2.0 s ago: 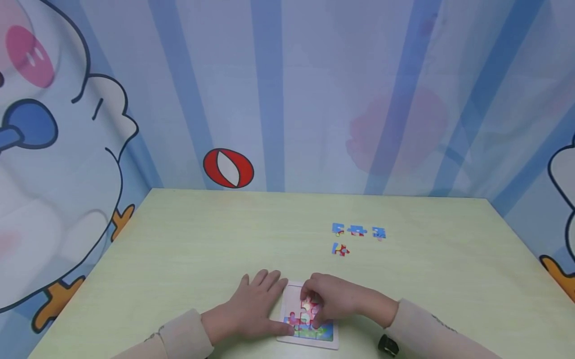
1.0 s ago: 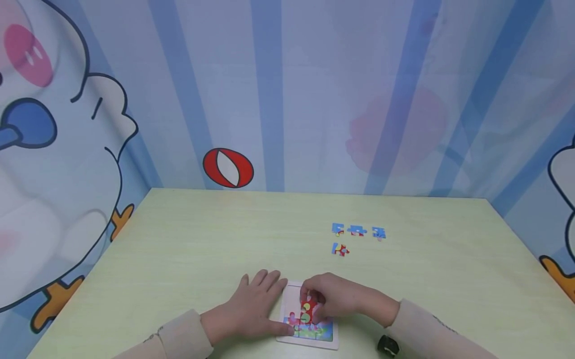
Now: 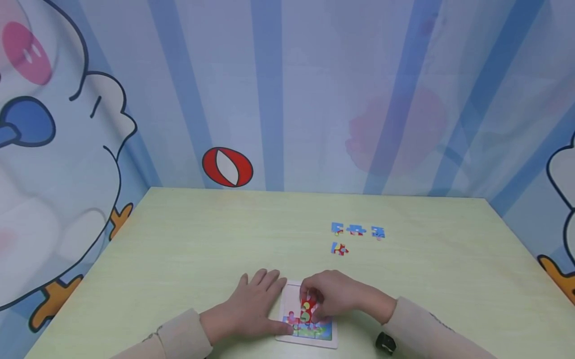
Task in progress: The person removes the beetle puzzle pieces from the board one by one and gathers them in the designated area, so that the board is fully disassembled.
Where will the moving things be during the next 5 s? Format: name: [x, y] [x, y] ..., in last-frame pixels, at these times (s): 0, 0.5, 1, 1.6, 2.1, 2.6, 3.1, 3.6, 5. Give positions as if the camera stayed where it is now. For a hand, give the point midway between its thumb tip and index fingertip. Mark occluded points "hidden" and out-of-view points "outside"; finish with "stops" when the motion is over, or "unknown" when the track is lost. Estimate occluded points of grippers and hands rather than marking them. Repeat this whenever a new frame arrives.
red spotted puzzle piece: [308, 310] [309, 309] [311, 308] [309, 308] [307, 308] [308, 308] [309, 305] [333, 270] [359, 251]
right hand: [306, 301] [307, 300] [309, 299] [305, 297] [303, 299] [304, 298] [308, 293] [328, 261] [351, 243]

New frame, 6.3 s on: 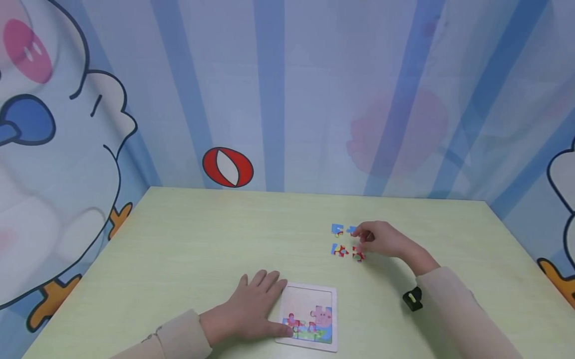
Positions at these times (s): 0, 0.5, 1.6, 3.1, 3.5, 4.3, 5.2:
pink puzzle piece: [323, 316] [323, 316] [320, 314] [320, 313] [319, 313] [323, 308] [362, 267]
right hand: [349, 238] [333, 252] [314, 304] [314, 307] [314, 307] [322, 295] [355, 256]

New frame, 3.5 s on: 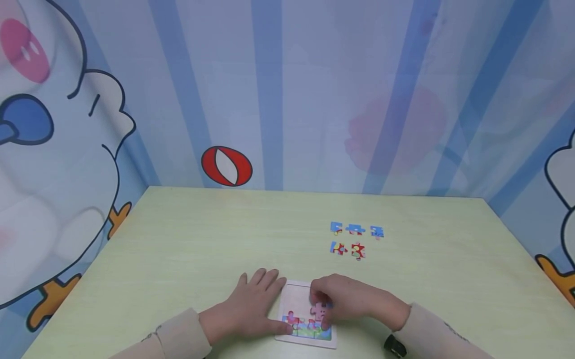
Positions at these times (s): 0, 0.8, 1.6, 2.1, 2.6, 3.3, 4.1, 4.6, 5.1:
pink puzzle piece: [318, 310] [323, 305] [361, 264] [374, 253] [380, 252] stops
right hand: [313, 304] [321, 292] [354, 254] [366, 243] [371, 242] [370, 243] [339, 244] [301, 287] [290, 303]

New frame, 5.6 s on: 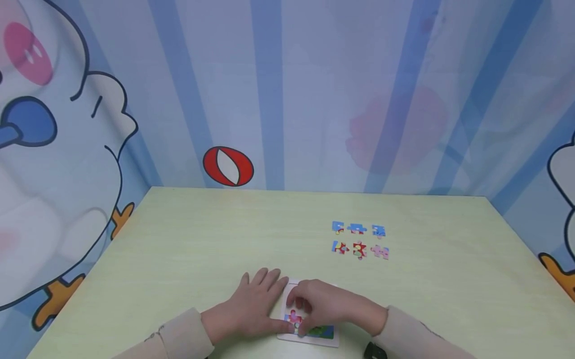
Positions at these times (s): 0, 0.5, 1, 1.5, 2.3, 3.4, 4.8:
blue-green corner puzzle piece with red tab: [292, 320] [292, 321] [292, 321] [292, 320] [295, 315] [342, 272] [342, 277]
right hand: [292, 309] [294, 314] [295, 311] [294, 311] [298, 298] [338, 263] [332, 258]

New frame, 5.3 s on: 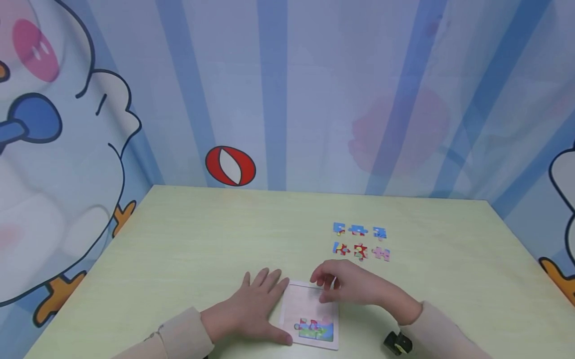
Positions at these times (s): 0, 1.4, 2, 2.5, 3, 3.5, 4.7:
green-edged multicolored puzzle piece: [306, 330] [305, 330] [305, 329] [304, 329] [306, 324] [328, 293] [365, 276]
right hand: [313, 282] [303, 318] [304, 319] [301, 318] [304, 307] [324, 281] [356, 264]

